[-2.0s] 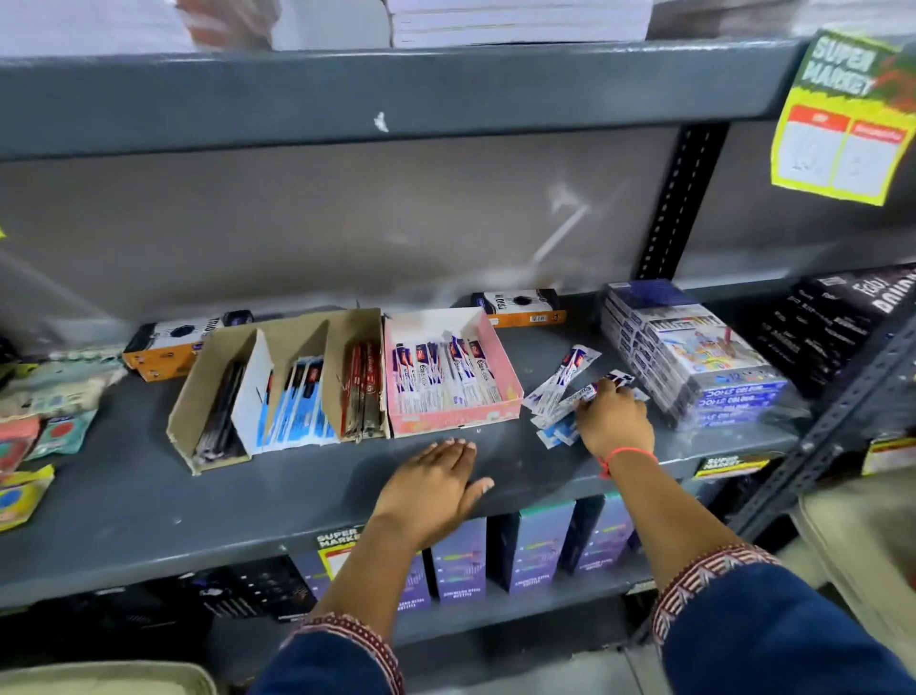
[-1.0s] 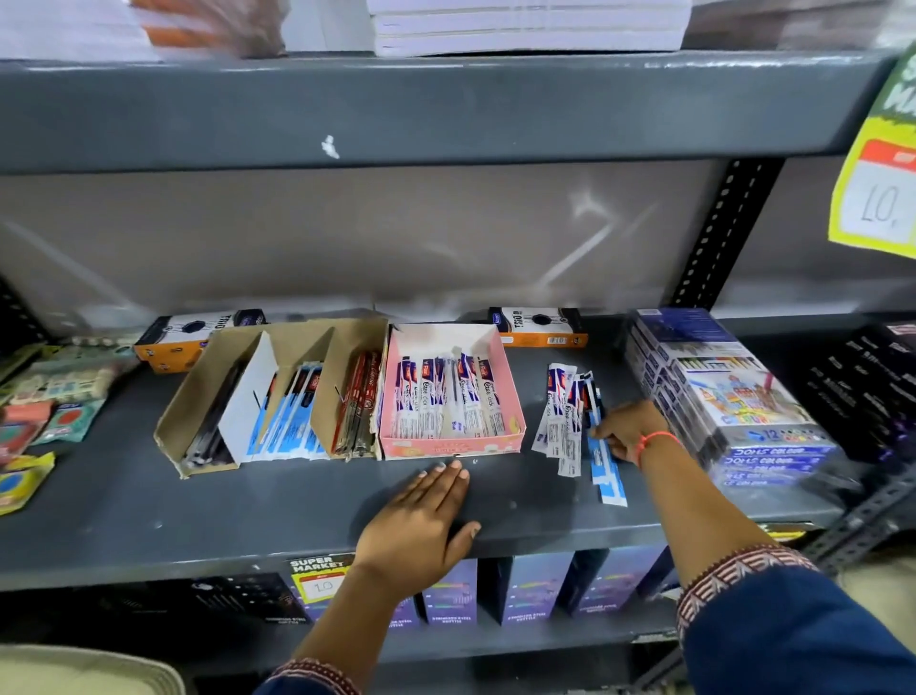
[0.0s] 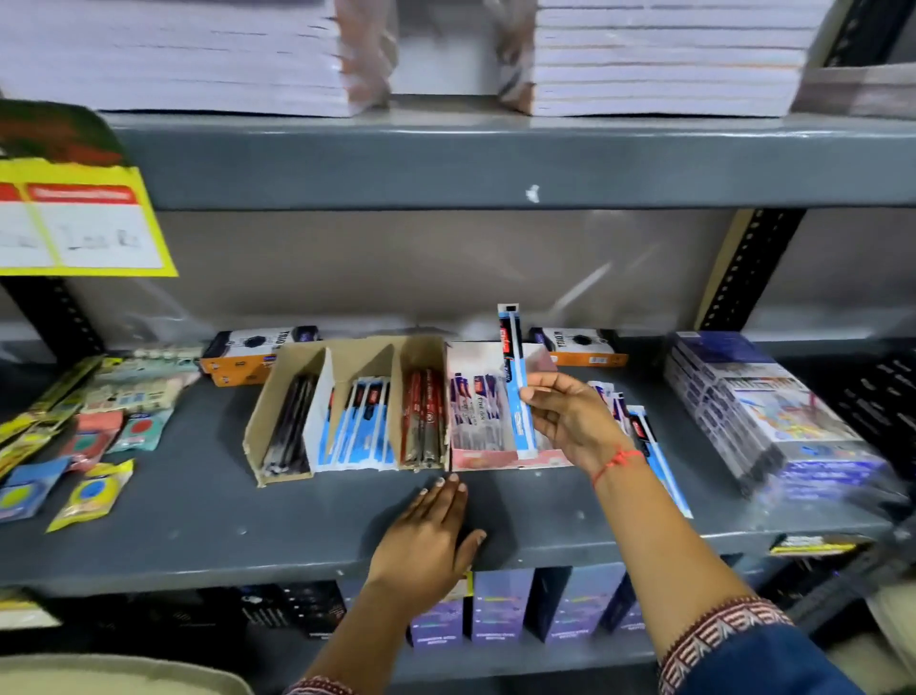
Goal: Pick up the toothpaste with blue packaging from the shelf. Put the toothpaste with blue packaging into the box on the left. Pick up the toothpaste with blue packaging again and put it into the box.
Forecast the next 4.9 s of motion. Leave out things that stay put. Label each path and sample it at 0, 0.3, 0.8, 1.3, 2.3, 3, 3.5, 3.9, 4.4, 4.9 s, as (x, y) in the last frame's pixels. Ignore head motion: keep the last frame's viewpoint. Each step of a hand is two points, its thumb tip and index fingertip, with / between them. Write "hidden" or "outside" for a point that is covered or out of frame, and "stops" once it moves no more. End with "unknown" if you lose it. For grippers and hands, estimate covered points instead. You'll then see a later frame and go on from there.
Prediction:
blue slim packet: (517, 381) (384, 380) (343, 418) (339, 423) stops
blue slim packet: (657, 460) (657, 460) (657, 460) (657, 460) (645, 438) (626, 417) (493, 393) (419, 388) (343, 407) (370, 428)
left hand: (479, 521)/(462, 469) (379, 514)/(358, 472) (361, 542)/(340, 498) (362, 516)/(343, 468) (564, 530)/(547, 470) (564, 532)/(545, 471) (504, 527)/(493, 486) (439, 510)/(437, 481) (360, 529)/(356, 506) (358, 524)/(353, 506)
right hand: (517, 399)/(525, 384) (389, 392)/(383, 376) (336, 400)/(342, 403) (354, 393)/(354, 400) (661, 447)/(660, 446) (618, 415)/(632, 404) (492, 416)/(500, 398) (422, 396)/(434, 376) (335, 386)/(335, 390) (369, 381)/(369, 381)

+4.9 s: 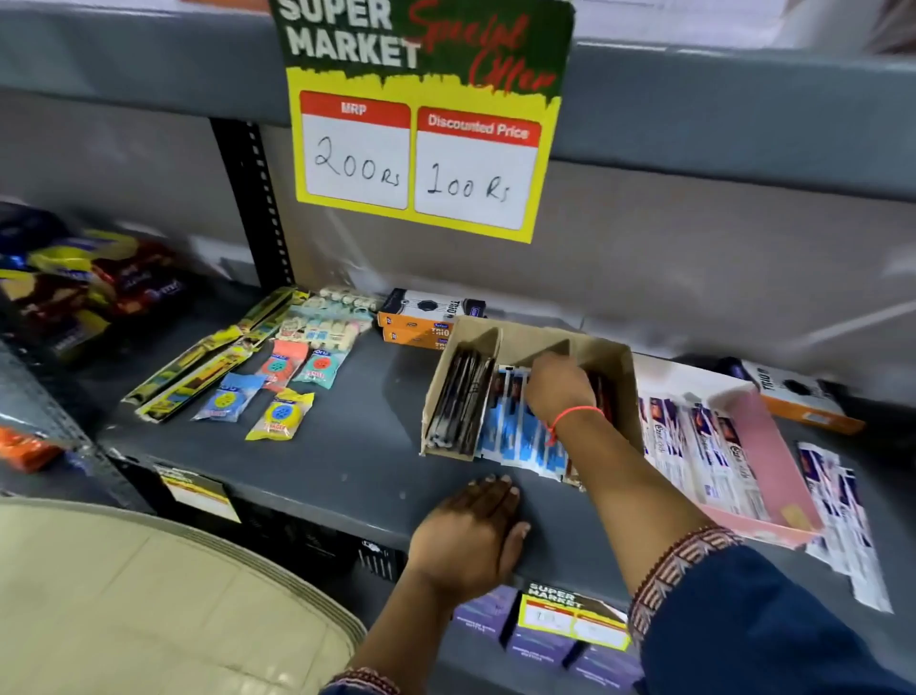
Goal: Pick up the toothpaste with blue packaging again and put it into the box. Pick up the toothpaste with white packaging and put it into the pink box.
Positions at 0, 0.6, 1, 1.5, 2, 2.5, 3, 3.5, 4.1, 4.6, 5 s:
white slim packet: (836, 516) (833, 514) (832, 513) (837, 479) (812, 454) (664, 438) (654, 443) stops
white slim packet: (862, 539) (862, 539) (862, 539) (862, 539) (862, 539) (862, 539) (862, 539) (868, 539) outside (776, 443) (703, 450)
left hand: (519, 529)/(510, 505) (660, 609)/(660, 560) (740, 581)/(738, 531) (718, 613)/(718, 567) (738, 588)/(733, 532) (725, 605)/(724, 558) (743, 592)/(732, 532) (815, 626)/(794, 549) (823, 629)/(801, 549) (820, 622)/(797, 546) (791, 628)/(759, 581)
right hand: (549, 377)/(543, 375) (831, 472)/(834, 459) (846, 532)/(847, 527) (837, 522)/(870, 526) (825, 510)/(851, 506) (695, 446)/(706, 445) (812, 450)/(787, 452) (879, 545)/(872, 539) (887, 489)/outside (761, 447)/(789, 440) (710, 436)/(684, 439)

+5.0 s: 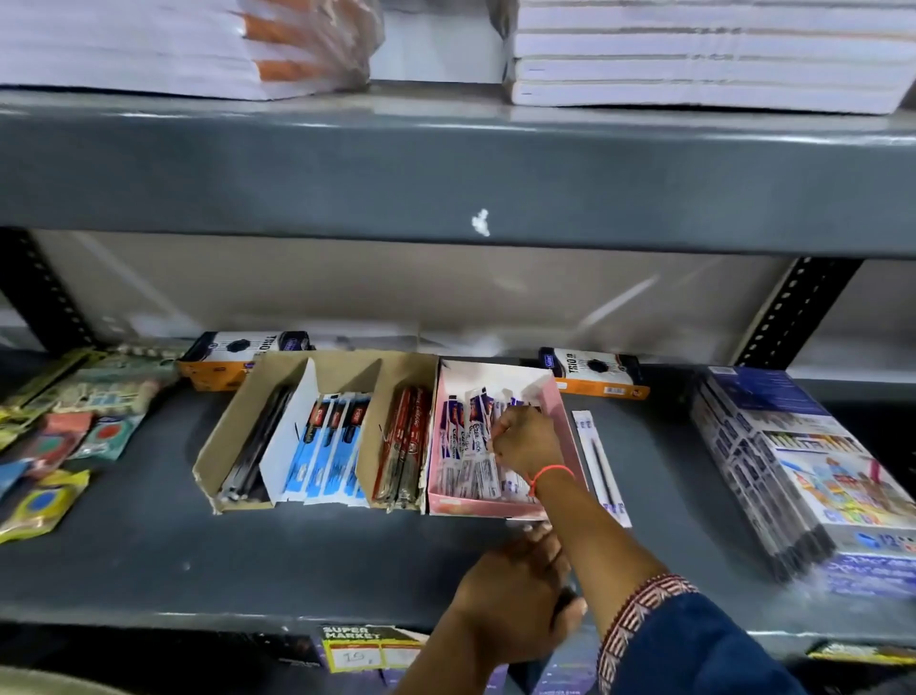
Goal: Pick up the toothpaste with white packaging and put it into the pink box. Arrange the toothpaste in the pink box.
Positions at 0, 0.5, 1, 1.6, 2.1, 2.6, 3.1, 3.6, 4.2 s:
white slim packet: (601, 467) (603, 469) (604, 471) (632, 438) (625, 436) (583, 431) (540, 451) (517, 445) (515, 446)
left hand: (568, 601)/(554, 560) (581, 623)/(568, 562) (584, 586)/(578, 522) (585, 587)/(578, 521) (584, 585)/(576, 523) (582, 585)/(575, 521) (580, 585)/(575, 522) (576, 603)/(567, 549) (575, 608)/(568, 564)
right hand: (511, 429)/(494, 436) (596, 420)/(585, 418) (617, 491)/(612, 487) (635, 472)/(626, 436) (609, 439)/(604, 432) (573, 448)/(575, 444) (560, 441)/(551, 433) (529, 440)/(524, 435) (535, 441)/(524, 421)

